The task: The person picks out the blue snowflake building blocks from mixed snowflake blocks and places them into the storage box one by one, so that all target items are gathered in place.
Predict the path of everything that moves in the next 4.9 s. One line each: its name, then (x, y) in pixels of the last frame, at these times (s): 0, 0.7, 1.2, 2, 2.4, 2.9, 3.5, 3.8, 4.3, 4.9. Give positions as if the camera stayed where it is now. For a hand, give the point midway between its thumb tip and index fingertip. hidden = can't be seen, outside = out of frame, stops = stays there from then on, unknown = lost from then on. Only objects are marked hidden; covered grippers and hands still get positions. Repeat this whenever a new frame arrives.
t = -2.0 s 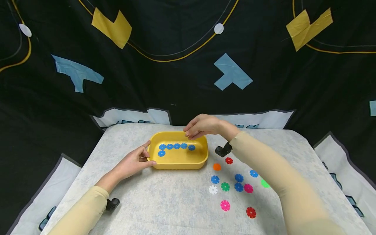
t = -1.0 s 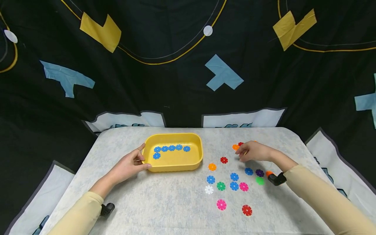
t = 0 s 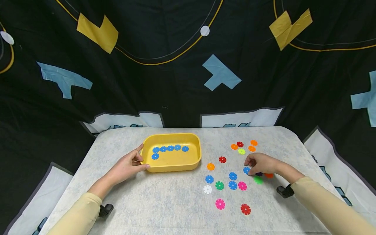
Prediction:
blue snowflake block: (247, 170) (247, 170) (247, 170) (247, 170) (247, 169) (247, 166) (240, 155) (235, 148) (221, 134) (195, 125)
right hand: (242, 170) (242, 169) (241, 169) (241, 170) (241, 168) (241, 162) (235, 150) (230, 144) (217, 131) (191, 122)

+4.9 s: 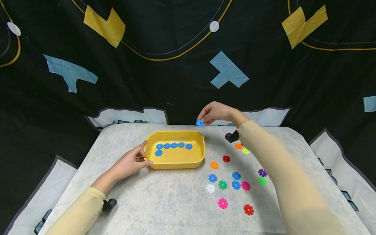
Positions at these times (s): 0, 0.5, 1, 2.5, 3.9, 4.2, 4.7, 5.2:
blue snowflake block: (200, 123) (179, 129) (169, 147) (167, 152) stops
right hand: (196, 120) (174, 127) (163, 143) (163, 148) (199, 135) (213, 144) (231, 160) (236, 167)

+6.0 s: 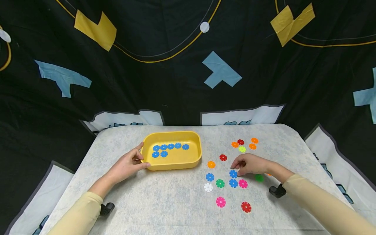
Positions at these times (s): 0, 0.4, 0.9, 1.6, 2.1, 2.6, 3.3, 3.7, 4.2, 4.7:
blue snowflake block: (233, 174) (233, 174) (233, 174) (233, 173) (233, 173) (234, 172) (230, 154) (222, 140) (201, 133) (186, 136)
right hand: (229, 170) (228, 171) (228, 172) (228, 173) (228, 173) (228, 167) (224, 151) (216, 137) (196, 131) (181, 134)

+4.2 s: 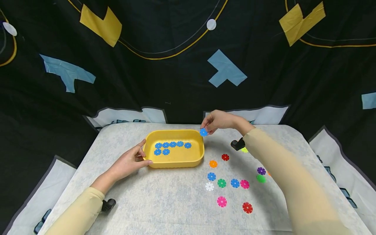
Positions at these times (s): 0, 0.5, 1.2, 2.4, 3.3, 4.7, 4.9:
blue snowflake block: (204, 132) (189, 135) (174, 140) (174, 151) stops
right hand: (199, 130) (184, 133) (168, 138) (168, 148) (168, 145) (226, 159) (231, 169)

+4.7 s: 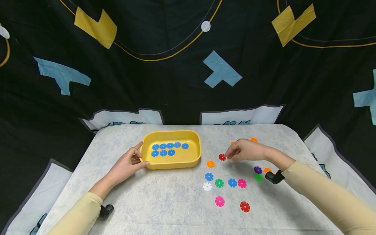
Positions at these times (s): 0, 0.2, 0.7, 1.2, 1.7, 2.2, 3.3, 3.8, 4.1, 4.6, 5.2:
blue snowflake block: (233, 183) (233, 183) (233, 183) (233, 183) (232, 182) (232, 182) (232, 181) (232, 176) (233, 161) (227, 137) (208, 128)
right hand: (223, 159) (228, 168) (229, 180) (227, 181) (227, 181) (227, 181) (227, 181) (227, 173) (227, 157) (221, 135) (202, 126)

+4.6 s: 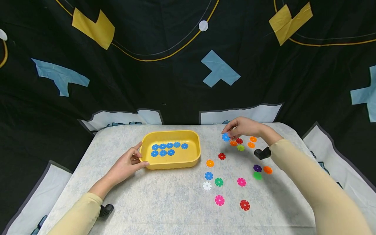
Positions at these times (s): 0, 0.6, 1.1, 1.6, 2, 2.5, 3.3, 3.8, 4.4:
blue snowflake block: (226, 136) (207, 128) (190, 131) (181, 140) (175, 146) (175, 150) (177, 152) stops
right hand: (220, 134) (201, 125) (184, 129) (175, 138) (169, 143) (170, 148) (172, 149) stops

